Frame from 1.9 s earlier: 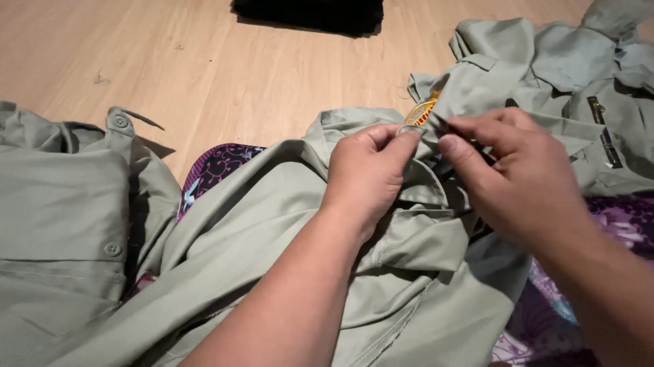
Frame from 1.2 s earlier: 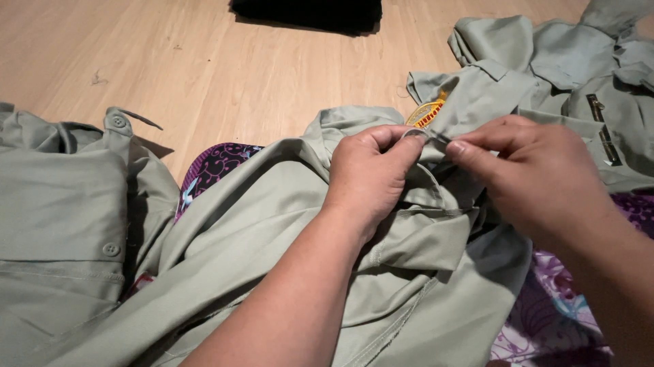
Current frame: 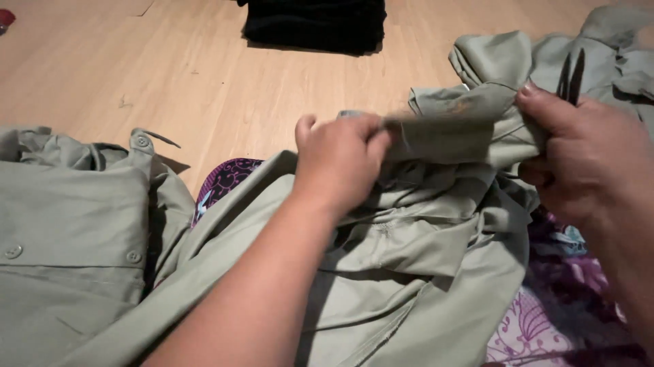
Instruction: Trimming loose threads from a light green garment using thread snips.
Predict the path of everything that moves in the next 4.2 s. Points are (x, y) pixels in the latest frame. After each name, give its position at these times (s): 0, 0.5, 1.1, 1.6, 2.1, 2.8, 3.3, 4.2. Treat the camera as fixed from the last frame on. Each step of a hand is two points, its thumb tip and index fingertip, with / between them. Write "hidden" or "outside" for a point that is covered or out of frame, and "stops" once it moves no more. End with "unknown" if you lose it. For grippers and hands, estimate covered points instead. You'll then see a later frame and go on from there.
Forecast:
light green shirt: (404, 229) (421, 223) (440, 226) (431, 221) (422, 241) (413, 228) (409, 224) (400, 220)
black thread snips: (568, 90) (578, 111) (609, 111) (598, 108) (569, 120) (533, 135) (529, 140) (584, 131)
left hand: (387, 134)/(385, 148) (403, 102)/(381, 132) (424, 95)/(407, 122) (394, 94)/(397, 118) (425, 159)/(393, 200) (314, 75)/(349, 59) (342, 84)/(353, 71) (529, 271)/(532, 225)
right hand: (522, 88)/(536, 107) (546, 110)/(562, 87) (561, 103)/(559, 121) (558, 101)/(548, 129) (487, 173)/(478, 154) (517, 158)/(513, 146) (508, 159)/(498, 167) (533, 131)/(540, 133)

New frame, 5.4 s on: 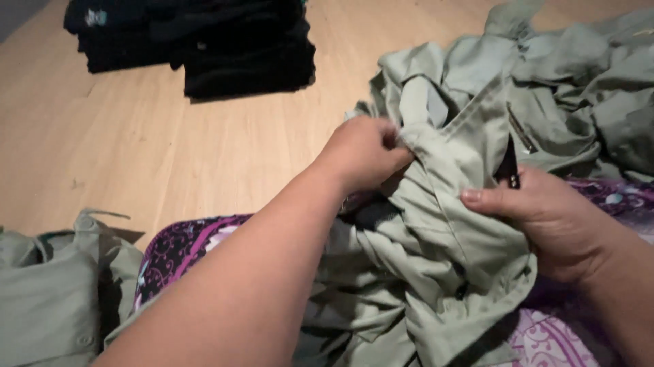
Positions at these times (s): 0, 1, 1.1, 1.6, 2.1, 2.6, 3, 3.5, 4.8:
light green shirt: (429, 245) (461, 233) (454, 236) (432, 221) (443, 240) (461, 233) (436, 241) (445, 239) (422, 238)
black thread snips: (510, 171) (636, 138) (646, 142) (613, 121) (566, 149) (544, 161) (543, 156) (493, 167) (500, 132)
left hand: (405, 155)/(395, 162) (392, 219)/(349, 219) (394, 246)/(374, 242) (380, 182)/(342, 203) (409, 145)/(416, 135) (441, 137)/(449, 142) (425, 142)/(441, 147) (439, 145)/(435, 138) (385, 134)/(381, 134)
right hand: (459, 203)/(437, 192) (556, 161)/(520, 163) (563, 155)/(524, 153) (541, 133)/(547, 148) (520, 145)/(525, 168) (508, 150)/(511, 148) (503, 150)/(507, 166) (476, 176)/(482, 159) (476, 135)/(486, 144)

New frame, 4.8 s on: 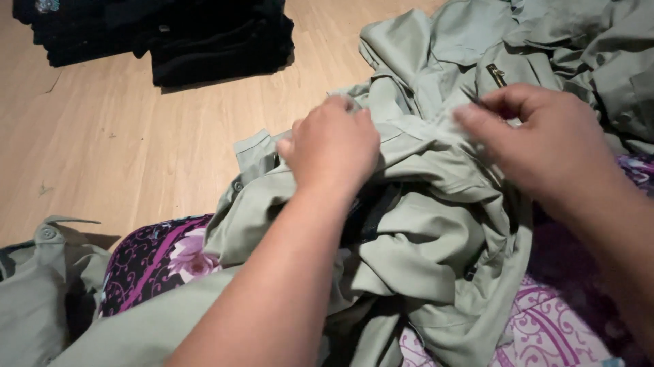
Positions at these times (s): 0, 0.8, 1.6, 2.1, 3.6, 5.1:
light green shirt: (404, 229) (380, 256) (355, 249) (358, 255) (370, 255) (367, 257)
black thread snips: (485, 107) (424, 222) (415, 184) (435, 174) (391, 143) (409, 127)
left hand: (358, 116)/(356, 115) (392, 135)/(396, 143) (307, 154)/(303, 179) (349, 125)/(340, 162) (358, 137)/(364, 151) (363, 154)/(347, 167)
right hand: (459, 112)/(472, 120) (427, 239)/(399, 198) (411, 198)/(402, 166) (448, 183)/(424, 162) (391, 160)/(383, 142) (395, 141)/(402, 130)

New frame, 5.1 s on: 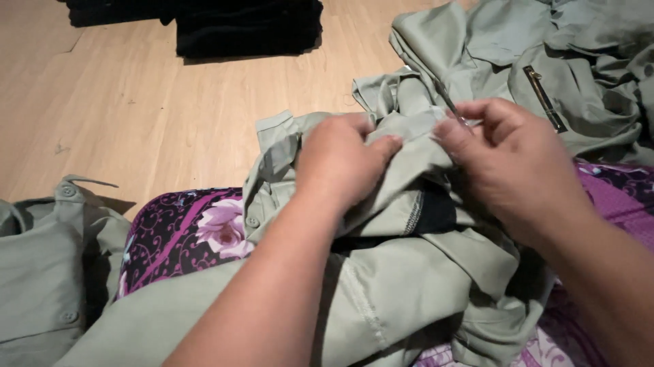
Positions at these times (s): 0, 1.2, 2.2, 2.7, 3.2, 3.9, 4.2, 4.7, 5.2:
light green shirt: (393, 245) (385, 245) (421, 258) (406, 254) (422, 263) (424, 266) (425, 264) (410, 256) (390, 243)
black thread snips: (455, 114) (528, 101) (550, 95) (521, 128) (506, 164) (492, 161) (487, 162) (493, 160) (449, 128)
left hand: (399, 139)/(379, 152) (353, 161)/(304, 172) (457, 141)/(439, 139) (421, 112)/(416, 95) (446, 139)/(446, 147) (450, 148)/(440, 160) (446, 148)/(437, 156) (414, 117)/(406, 141) (398, 131)/(387, 137)
right hand: (439, 127)/(444, 118) (482, 109)/(484, 111) (503, 108)/(518, 108) (504, 142)/(517, 90) (495, 170)/(503, 133) (491, 167)/(496, 133) (489, 164)/(490, 142) (491, 167)/(488, 146) (416, 145)/(412, 116)

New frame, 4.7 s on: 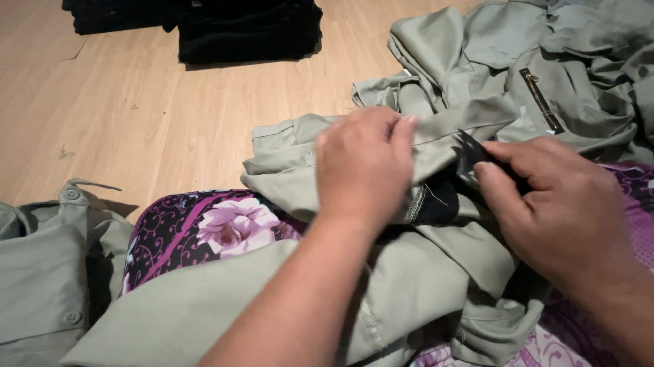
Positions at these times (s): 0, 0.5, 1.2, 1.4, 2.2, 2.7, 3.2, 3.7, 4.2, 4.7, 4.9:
light green shirt: (409, 255) (389, 243) (391, 245) (387, 241) (380, 236) (379, 241) (384, 245) (388, 250) (387, 248) (387, 243) (398, 246)
black thread snips: (488, 160) (446, 130) (457, 135) (509, 102) (535, 93) (476, 104) (460, 141) (425, 139) (423, 140) (485, 87) (498, 92)
left hand: (411, 119)/(404, 143) (396, 133)/(385, 139) (402, 149)/(379, 161) (372, 137)/(346, 150) (328, 92)/(330, 113) (366, 109)/(377, 116) (377, 107)/(372, 127) (355, 96)/(364, 111) (366, 95)/(375, 116) (363, 96)/(360, 87) (436, 115)/(410, 89)
right hand: (486, 167)/(484, 147) (413, 146)/(409, 118) (430, 142)/(428, 138) (484, 109)/(486, 113) (502, 95)/(507, 100) (459, 113)/(463, 73) (440, 152)/(440, 116) (415, 146)/(418, 116) (413, 143)/(412, 128) (447, 100)/(444, 111) (461, 100)/(462, 115)

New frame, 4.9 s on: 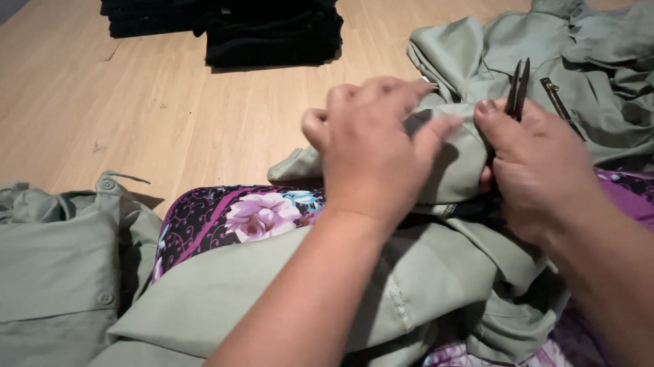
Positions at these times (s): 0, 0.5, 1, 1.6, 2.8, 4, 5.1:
light green shirt: (414, 245) (402, 238) (400, 245) (403, 244) (407, 236) (397, 248) (399, 241)
black thread snips: (517, 97) (537, 130) (500, 190) hidden (514, 116) (470, 136) (425, 132)
left hand: (456, 117)/(431, 93) (325, 78)/(352, 121) (353, 125)/(340, 121) (357, 121)/(316, 88) (318, 116)/(344, 134) (381, 143)/(369, 122) (385, 199)/(409, 188)
right hand: (480, 104)/(480, 118) (498, 133)/(500, 141) (458, 214)/(499, 219) (476, 116)/(462, 149) (471, 132)/(506, 129) (442, 126)/(415, 151) (403, 157)/(390, 144)

